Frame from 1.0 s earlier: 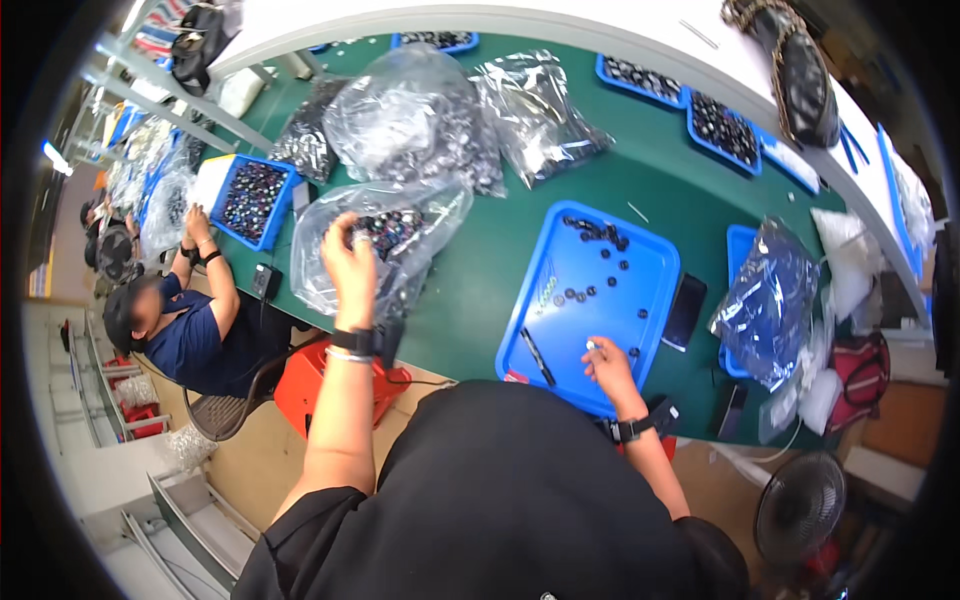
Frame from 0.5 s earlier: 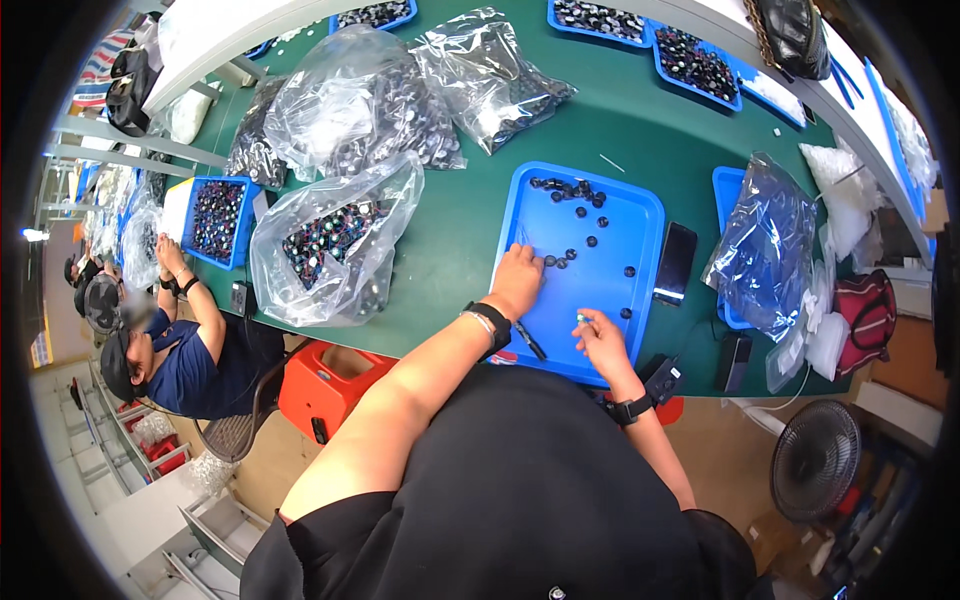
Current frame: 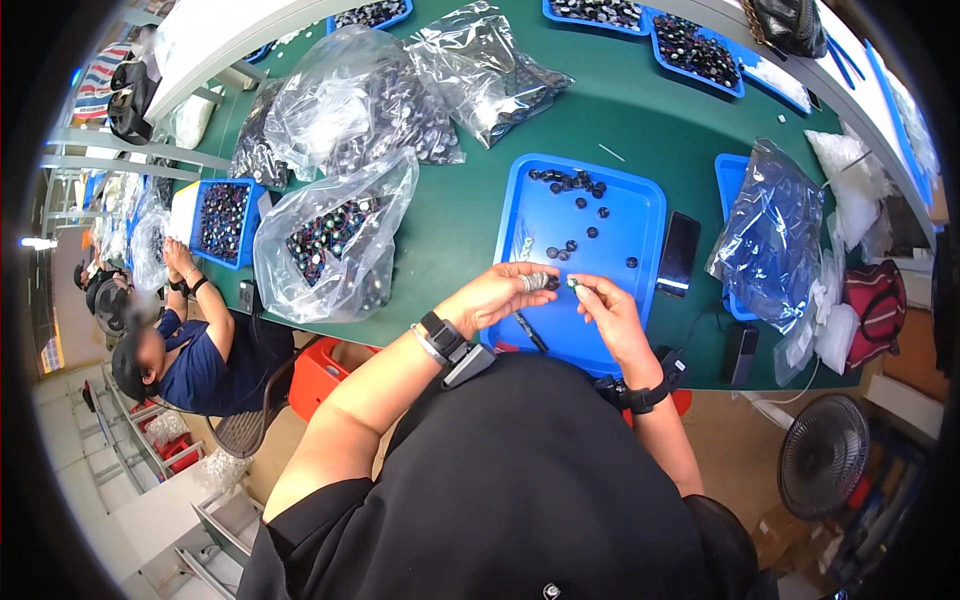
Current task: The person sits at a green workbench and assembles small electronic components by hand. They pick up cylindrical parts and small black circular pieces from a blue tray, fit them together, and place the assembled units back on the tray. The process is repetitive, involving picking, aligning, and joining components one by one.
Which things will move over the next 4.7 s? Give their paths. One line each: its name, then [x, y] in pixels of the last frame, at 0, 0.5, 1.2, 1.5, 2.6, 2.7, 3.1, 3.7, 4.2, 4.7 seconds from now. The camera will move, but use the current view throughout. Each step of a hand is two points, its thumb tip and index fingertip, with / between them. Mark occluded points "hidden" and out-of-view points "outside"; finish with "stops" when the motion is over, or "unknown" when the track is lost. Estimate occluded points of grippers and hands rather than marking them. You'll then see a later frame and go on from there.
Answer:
green circuit board strip: [573, 282] [560, 282] [556, 285] [554, 285] [557, 286] [558, 285] [547, 296] hidden hidden [584, 303]
black round cap: [628, 306] [628, 306] [628, 306] [628, 306] [628, 306] [628, 306] [628, 306] [628, 306] [629, 305] [562, 297]
left hand: [541, 276]/[555, 273] [544, 283]/[550, 272] [542, 287]/[551, 270] [541, 286]/[553, 270] [543, 292]/[553, 274] [546, 291]/[551, 273] [542, 284]/[543, 274] [408, 242]/[410, 233] [395, 232]/[384, 205] [561, 299]/[565, 282]
right hand: [579, 290]/[571, 281] [569, 289]/[566, 283] [560, 294]/[561, 288] [562, 293]/[565, 287] [562, 291]/[563, 290] [560, 291]/[561, 290] [550, 306]/[549, 303] [581, 306]/[580, 305] [630, 312]/[640, 299] [571, 303]/[578, 288]

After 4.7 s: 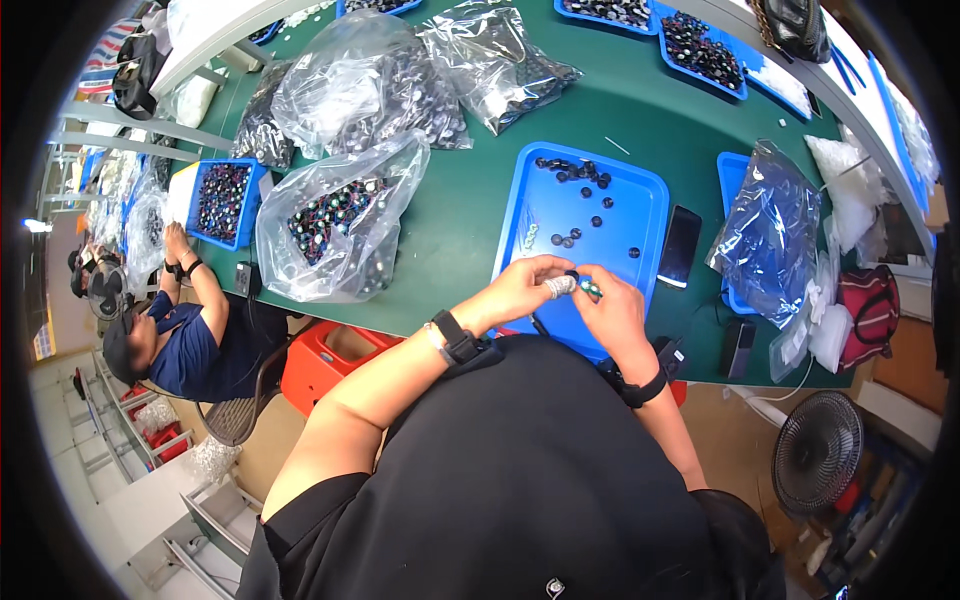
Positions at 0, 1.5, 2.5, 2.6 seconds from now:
green circuit board strip: [590, 288] [548, 287] [576, 252] [574, 254]
left hand: [567, 283]/[571, 267] [527, 264]/[530, 249] [411, 230]/[408, 210] [448, 243]/[448, 224]
right hand: [576, 287]/[583, 274] [553, 291]/[547, 285] [562, 253]/[567, 244] [556, 256]/[561, 247]

